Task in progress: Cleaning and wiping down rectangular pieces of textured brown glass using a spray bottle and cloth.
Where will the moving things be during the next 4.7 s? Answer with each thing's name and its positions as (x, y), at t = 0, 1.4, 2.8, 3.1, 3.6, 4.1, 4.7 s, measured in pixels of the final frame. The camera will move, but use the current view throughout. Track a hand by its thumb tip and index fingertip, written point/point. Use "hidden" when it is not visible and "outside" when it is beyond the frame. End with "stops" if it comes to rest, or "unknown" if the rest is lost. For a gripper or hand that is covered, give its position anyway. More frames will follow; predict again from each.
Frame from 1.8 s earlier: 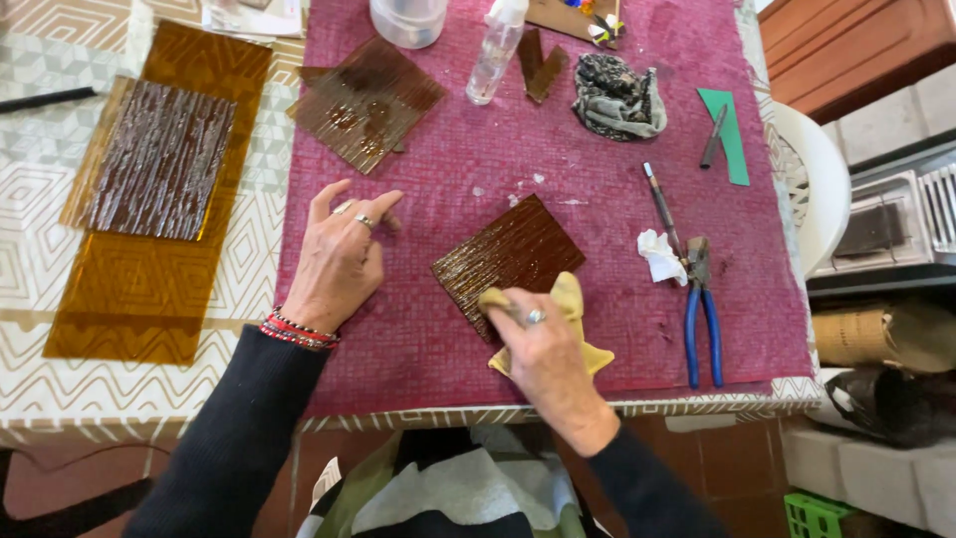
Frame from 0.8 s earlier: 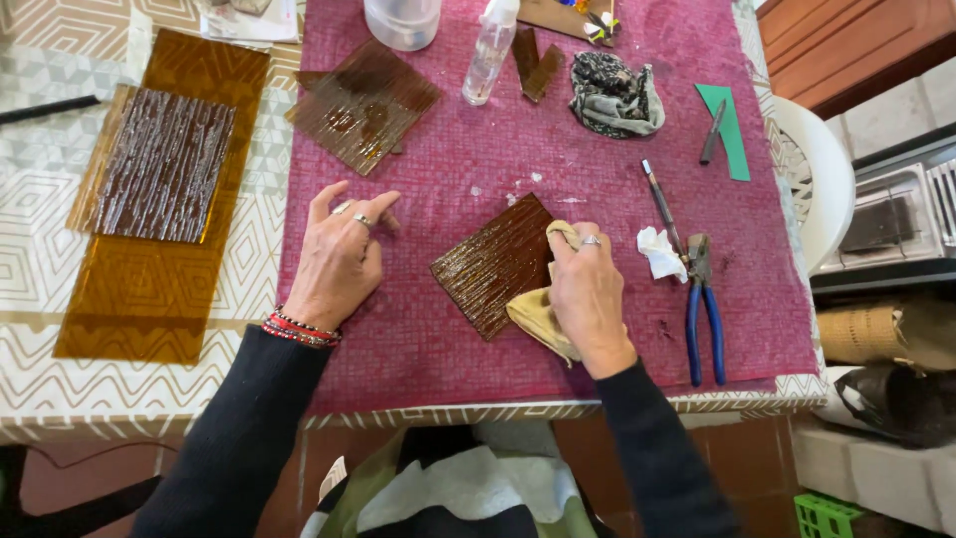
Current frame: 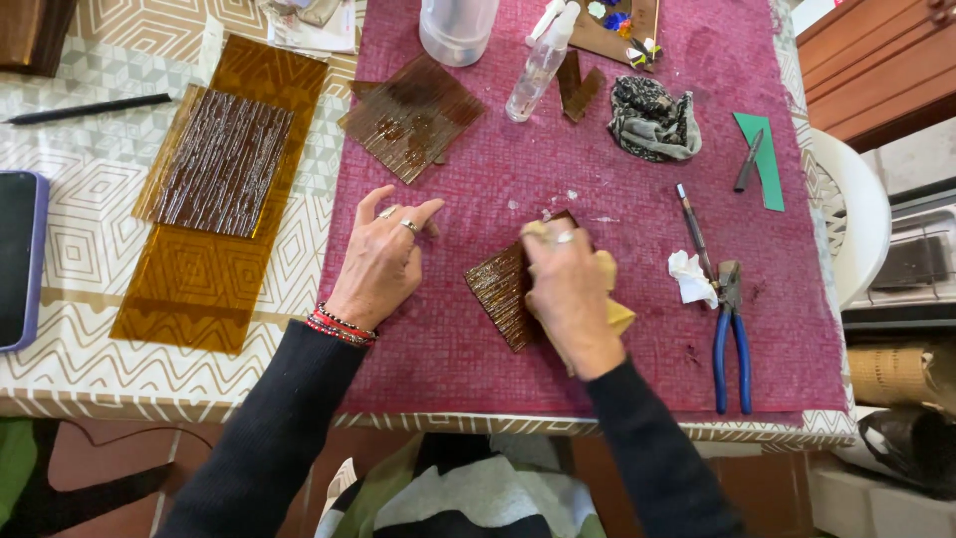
textured brown glass rectangle: (520, 284) (520, 284) (608, 249) (564, 267) (554, 277) stops
yellow cloth: (600, 291) (578, 344) (636, 360) (636, 361) (622, 350) (599, 375) (589, 382)
left hand: (405, 243)/(439, 203) (400, 242)/(436, 201) (559, 276)/(569, 256) (547, 329)/(552, 313) (480, 276)/(508, 235) (475, 287)/(486, 241) (477, 282)/(489, 246)
right hand: (539, 271)/(526, 236) (514, 343)/(502, 310) (680, 334)/(677, 285) (697, 329)/(679, 284) (642, 287)/(645, 268) (592, 319)/(581, 300) (562, 326)/(548, 305)

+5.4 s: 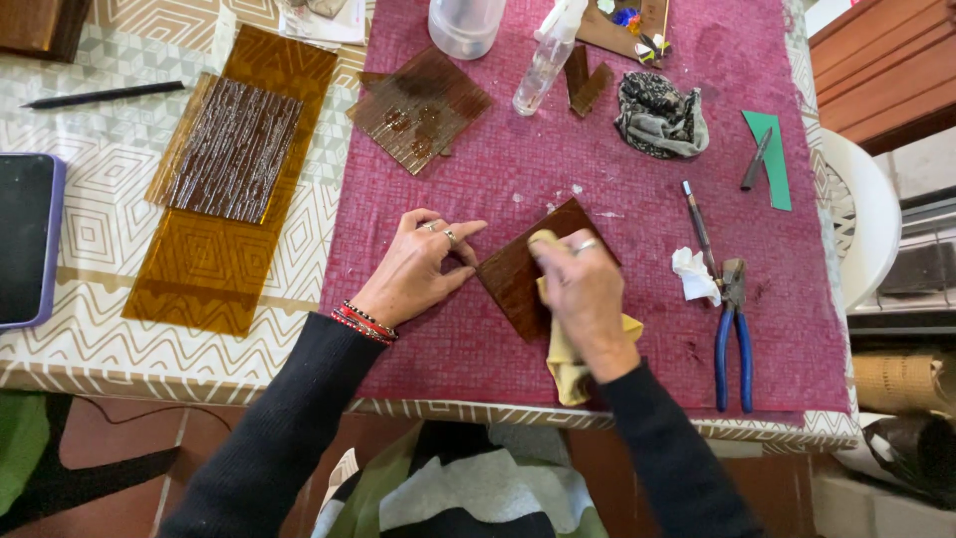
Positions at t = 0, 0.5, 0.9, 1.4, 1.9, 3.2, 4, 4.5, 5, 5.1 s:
yellow cloth: (572, 341) (567, 300) (594, 297) (566, 303) (574, 328) (582, 309) (611, 336) (659, 279) (638, 177) (657, 173)
left hand: (472, 272)/(485, 225) (469, 271)/(479, 215) (464, 276)/(477, 213) (423, 250)/(444, 175) (419, 239)/(434, 169) (416, 238)/(433, 174) (407, 244)/(431, 181) (405, 238)/(431, 179) stops
right hand: (540, 257)/(534, 247) (490, 284)/(477, 267) (517, 262)/(503, 240) (492, 294)/(475, 270) (508, 332)/(491, 303) (495, 296)/(481, 271) (601, 284)/(598, 259) (660, 212)/(652, 189) (641, 168)/(642, 154) (668, 185)/(671, 155)

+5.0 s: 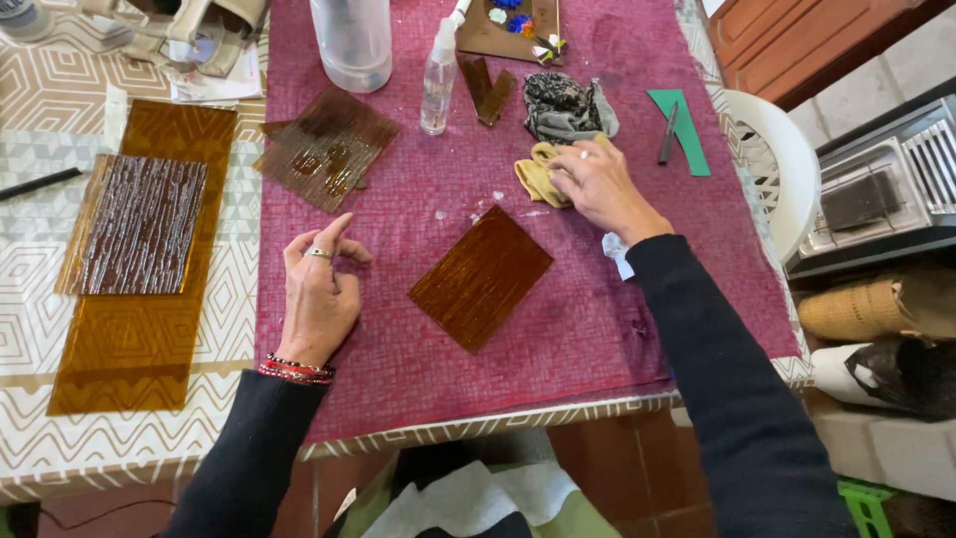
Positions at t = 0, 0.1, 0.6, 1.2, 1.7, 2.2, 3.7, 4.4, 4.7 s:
yellow cloth: (548, 173) (569, 166) stops
crumpled white tissue: (617, 254) (617, 254) (582, 245) (542, 247) (485, 267) (412, 306) (502, 213) (453, 309) (494, 305)
left hand: (338, 276)/(350, 216) (337, 273)/(349, 214) (388, 293)/(402, 236) (385, 296)/(404, 242) (375, 302)/(403, 240) (374, 302)/(404, 243) (359, 288)/(364, 216) stops
right hand: (559, 162)/(557, 149) (585, 174)/(581, 145) (590, 260)/(585, 241) (539, 267)/(532, 262) (499, 280)/(489, 272) (441, 306)/(427, 296) (503, 222)/(501, 220) (469, 324)/(456, 313) (503, 324)/(492, 309)

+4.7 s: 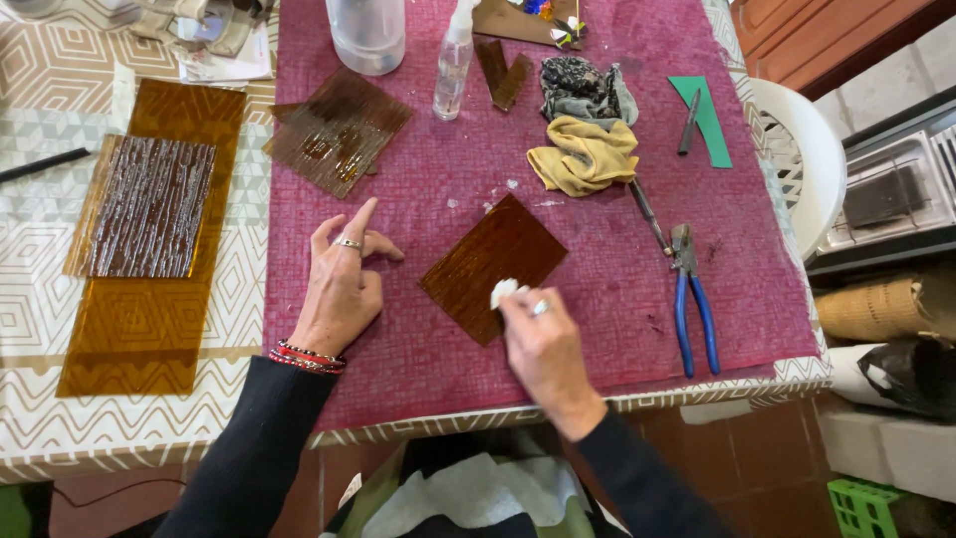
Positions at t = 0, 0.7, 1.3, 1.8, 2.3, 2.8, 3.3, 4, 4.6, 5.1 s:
textured brown glass rectangle: (491, 266) (491, 266) (491, 266) (502, 259) (511, 261) (508, 251) (512, 272) stops
crumpled white tissue: (505, 293) (559, 252) (577, 264) (526, 310) (541, 315) (629, 301) (602, 273) (552, 277) (539, 287) (501, 308)
left hand: (362, 272)/(372, 198) (408, 289)/(417, 226) (403, 278)/(417, 227) (483, 319)/(442, 249) (481, 289)/(464, 236) (501, 331)/(540, 301) (469, 297)/(526, 268) (449, 271)/(452, 226) (449, 264)/(454, 231) (446, 263)/(457, 232)
right hand: (513, 313)/(502, 297) (562, 272)/(555, 263) (579, 282)/(576, 272) (531, 332)/(526, 315) (543, 334)/(541, 316) (630, 314)/(636, 301) (609, 286)/(611, 273) (559, 294)/(544, 287) (556, 296)/(546, 291) (519, 315)/(505, 305)

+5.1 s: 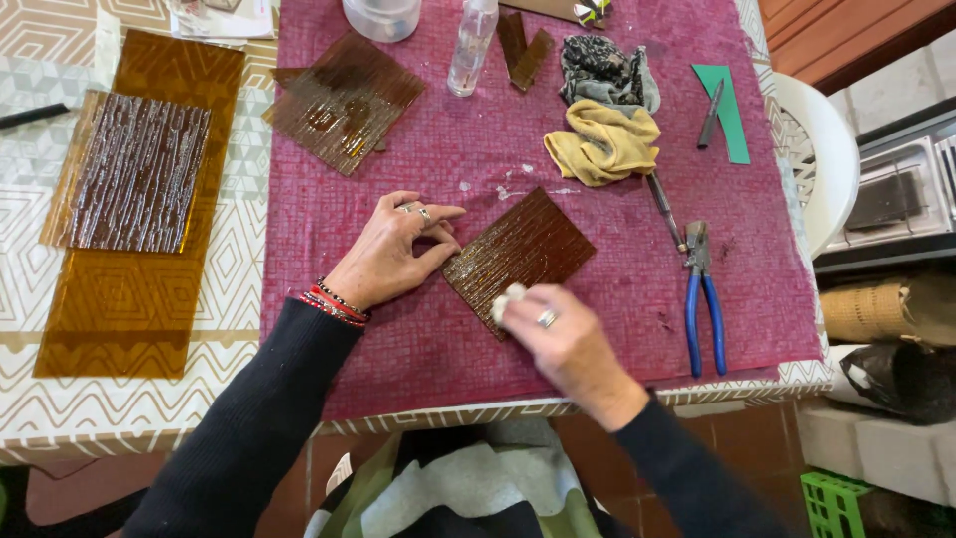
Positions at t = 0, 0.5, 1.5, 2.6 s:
crumpled white tissue: (508, 302) (485, 312) (492, 282) (523, 208)
left hand: (452, 252)/(464, 219) (451, 252)/(463, 223) (451, 253)/(460, 223) (413, 196)/(407, 161)
right hand: (527, 310)/(512, 299) (500, 339)/(478, 321) (502, 302)/(484, 289) (534, 220)/(518, 214)

